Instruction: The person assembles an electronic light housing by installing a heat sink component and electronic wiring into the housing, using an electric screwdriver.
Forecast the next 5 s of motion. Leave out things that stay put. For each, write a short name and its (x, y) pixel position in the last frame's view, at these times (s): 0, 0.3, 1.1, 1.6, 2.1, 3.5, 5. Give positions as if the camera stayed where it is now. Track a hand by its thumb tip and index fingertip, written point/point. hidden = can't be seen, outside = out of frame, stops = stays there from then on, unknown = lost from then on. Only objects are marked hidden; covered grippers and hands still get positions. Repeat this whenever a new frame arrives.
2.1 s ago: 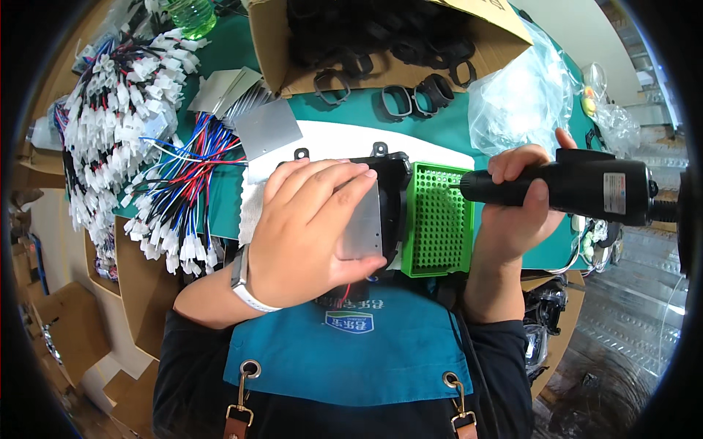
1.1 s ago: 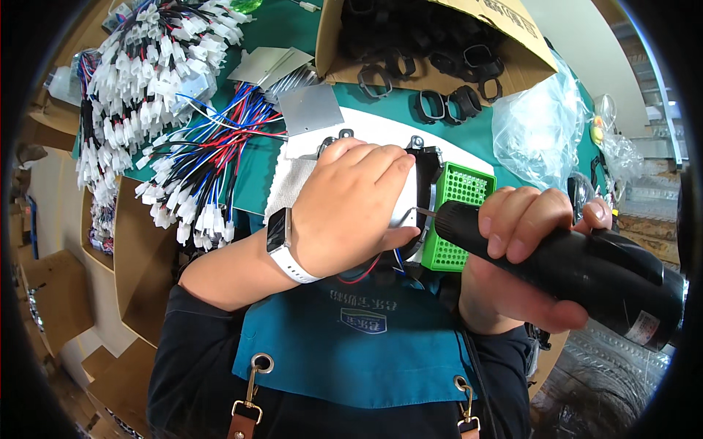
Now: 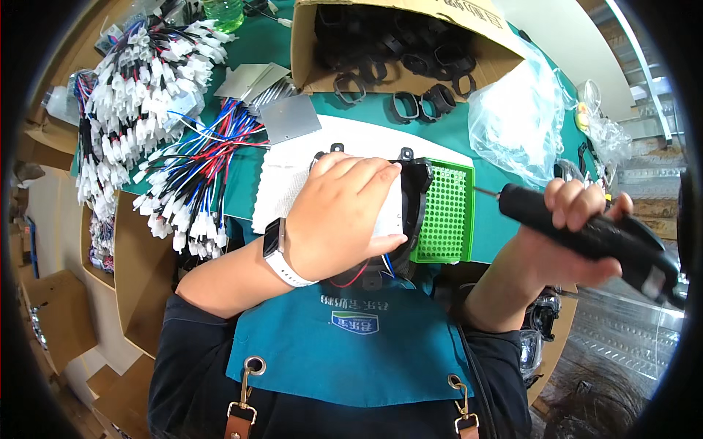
black electric screwdriver: (588, 233) (561, 198) (543, 175) (413, 213) (183, 212) (540, 238) hidden
black light housing: (406, 203) (364, 212) (364, 214) (397, 207) (407, 197) (351, 150) (233, 293)
metal LED board with wires: (384, 206) (372, 201) (371, 203) (382, 202) (379, 195) (327, 154) hidden
left hand: (392, 233)/(396, 167) (355, 275)/(374, 217) (329, 274)/(372, 232) (347, 246)/(380, 224) (362, 242)/(371, 229) (343, 192)/(336, 136) (211, 290)/(217, 297)
right hand: (614, 287)/(615, 181) (584, 222)/(569, 160) (540, 164)/(560, 150) (592, 291)/(614, 184) (466, 327)/(494, 169) (560, 220)/(553, 206) (561, 195)/(550, 195)

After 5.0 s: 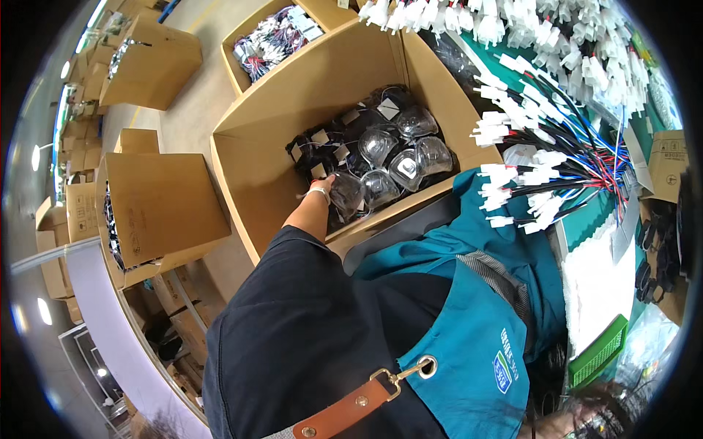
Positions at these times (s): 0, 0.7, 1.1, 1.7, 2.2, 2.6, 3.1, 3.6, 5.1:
black light housing: (344, 194) (346, 201) (400, 210) hidden hidden hidden hidden hidden hidden
black light housing: hidden hidden hidden (511, 437) outside (631, 363) (607, 309) stops
metal LED board with wires: hidden hidden hidden hidden (613, 137) (646, 148) hidden hidden (613, 318)
left hand: (332, 175)/(329, 184) (331, 178)/(320, 174) (371, 71)/(348, 46) (613, 155)/(638, 144) (598, 131)/(623, 128) (630, 157)/(663, 154) unknown
right hand: (605, 399)/(603, 392) (602, 395)/(601, 386) outside (510, 425)/(519, 426) outside (642, 356)/(653, 335) (632, 343)/(630, 340) (630, 333)/(633, 326) (628, 328)/(636, 321)

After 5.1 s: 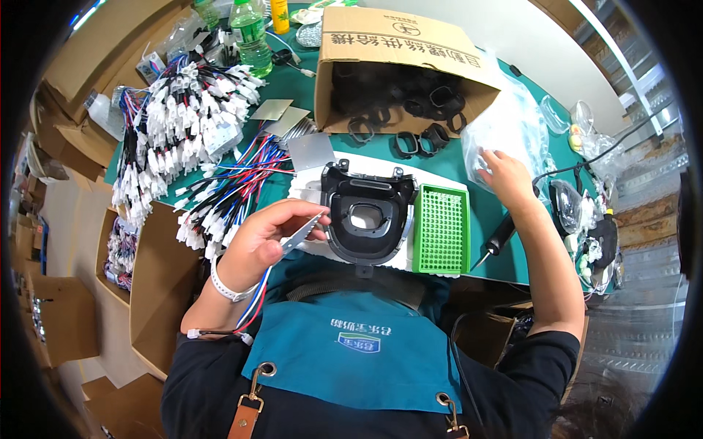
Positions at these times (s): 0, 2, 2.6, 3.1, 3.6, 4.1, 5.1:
metal LED board with wires: (300, 234) (291, 231) (305, 225) (309, 231) (338, 275) (330, 276) (322, 210)
small clear lens: hidden hidden (405, 212) (361, 215) stops
black plastic ring: (437, 135) (437, 135) (437, 135) (437, 135) (437, 135) (435, 138) (366, 217)
left hand: (270, 243)/(325, 210) (264, 234)/(316, 204) (295, 235)/(323, 208) (309, 258)/(327, 216) (342, 303)/(347, 249) (335, 310)/(344, 254) (339, 232)/(337, 186)
right hand: (482, 171)/(483, 157) (501, 159)/(505, 165) (415, 234)/(420, 222) (368, 225)/(363, 201) (396, 243)/(388, 228) (439, 136)/(438, 123) (380, 211)/(381, 205)

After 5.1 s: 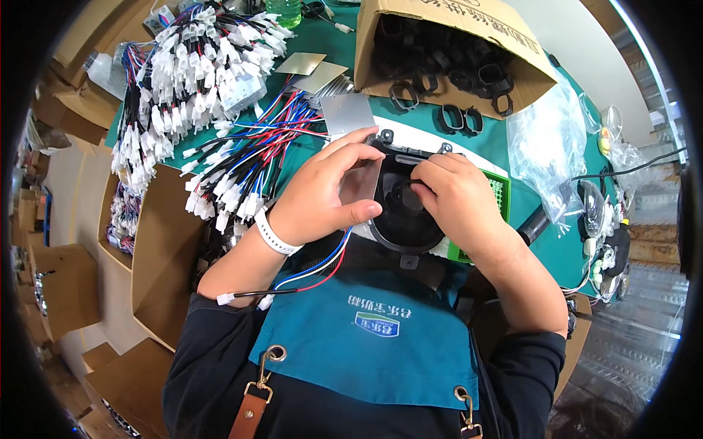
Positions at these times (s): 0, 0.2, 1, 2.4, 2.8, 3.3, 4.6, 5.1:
black electric screwdriver: (537, 222) (537, 222) (537, 222) (598, 220) (586, 194) (584, 185) (587, 197) (575, 244)
black light housing: (409, 201) (409, 201) (409, 201) (444, 212) stops
metal LED board with wires: (361, 184) (362, 194) (366, 193) (431, 214) (432, 214) (433, 215) (422, 202) (431, 214)
black plastic ring: (412, 198) (415, 208) (424, 215) hidden hidden hidden hidden hidden
left hand: (383, 213)/(377, 156) (381, 230)/(379, 169) (394, 253)/(380, 149) (430, 241)/(441, 182) (429, 244)/(444, 182) (428, 247)/(443, 184) (419, 239)/(439, 166) (433, 240)/(448, 181)
right hand: (421, 189)/(423, 183) (428, 206)/(423, 195) (549, 205)/(551, 185) (634, 260)/(622, 185) (601, 215)/(586, 155) (607, 221)/(582, 145) (587, 188)/(601, 163) (597, 310)/(627, 216)

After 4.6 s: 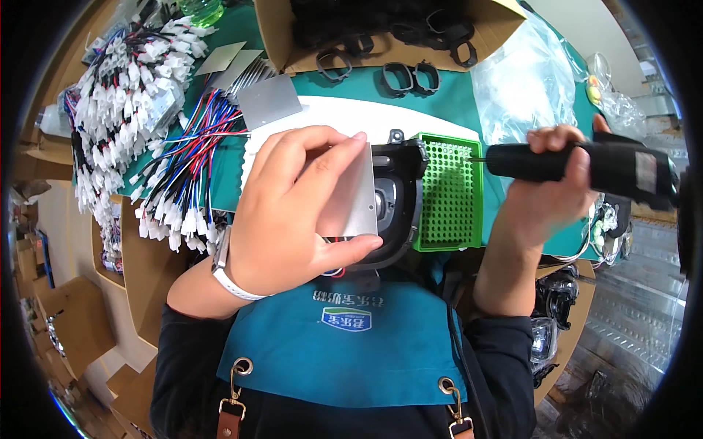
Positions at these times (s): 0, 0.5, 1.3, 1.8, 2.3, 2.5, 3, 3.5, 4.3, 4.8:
black electric screwdriver: (582, 167) (550, 282) (425, 283) (633, 239) (576, 145) (570, 135) (557, 144) (229, 333) (214, 268) hidden
black light housing: (384, 203) (390, 194) (399, 187) (398, 190) (361, 204) (362, 205) (367, 207) (391, 197) (390, 182) (387, 185)
metal LED board with wires: (351, 192) (374, 201) (384, 201) (373, 207) (361, 196) (361, 198) (365, 197) (373, 192) (366, 180) (369, 186)
left hand: (360, 234)/(363, 145) (383, 230)/(387, 159) (380, 231)/(393, 164) (382, 249)/(393, 162) (347, 289)/(355, 219) (335, 278)/(357, 224) (321, 262)/(358, 220) (333, 259)/(369, 220) (340, 252)/(363, 222) (343, 256)/(371, 217)
right hand: (581, 149)/(596, 115) (586, 354)/(647, 208) (490, 321)/(544, 131) (634, 209)/(633, 131) (574, 152)/(578, 101) (573, 161)/(572, 98) (570, 134)/(589, 113) (576, 368)/(645, 162) (332, 336)/(296, 80) (559, 332)/(560, 36)

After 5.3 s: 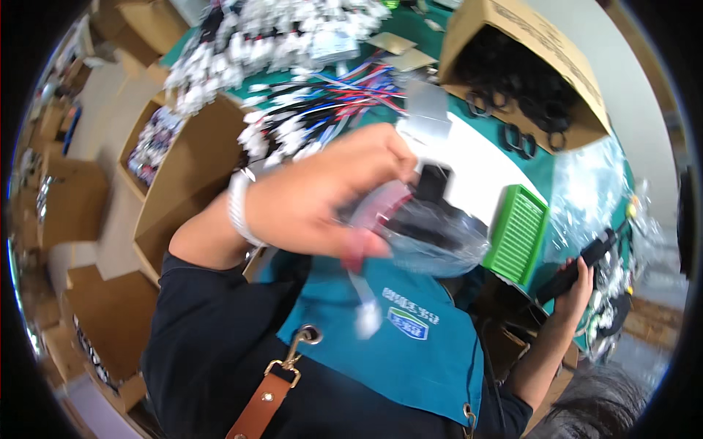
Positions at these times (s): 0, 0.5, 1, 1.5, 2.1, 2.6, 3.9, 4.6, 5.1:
black electric screwdriver: (576, 269) (560, 265) (571, 258) (569, 260) stops
black light housing: (423, 225) (236, 224) (247, 226) (243, 225) (241, 210) hidden hidden hidden hidden
black light housing: hidden hidden hidden hidden hidden (507, 399) (490, 218) stops
metal LED board with wires: hidden hidden hidden hidden hidden hidden (417, 23) (436, 2) (423, 101)
left hand: (369, 256)/(390, 198) (216, 211)/(222, 213) (236, 229)/(239, 238) (246, 238)/(243, 244) (181, 100)/(161, 96) (351, 76)/(381, 38) (399, 54)/outside outside (365, 88)/(435, 64)
right hand: (581, 258)/(580, 257) (584, 258)/(572, 260) (591, 246)/(586, 248) (594, 264)/(596, 260) (552, 367)/(561, 365) (512, 394)/(531, 388) (582, 233)/(584, 225) (563, 192)/(569, 184) (561, 187)/(570, 178)

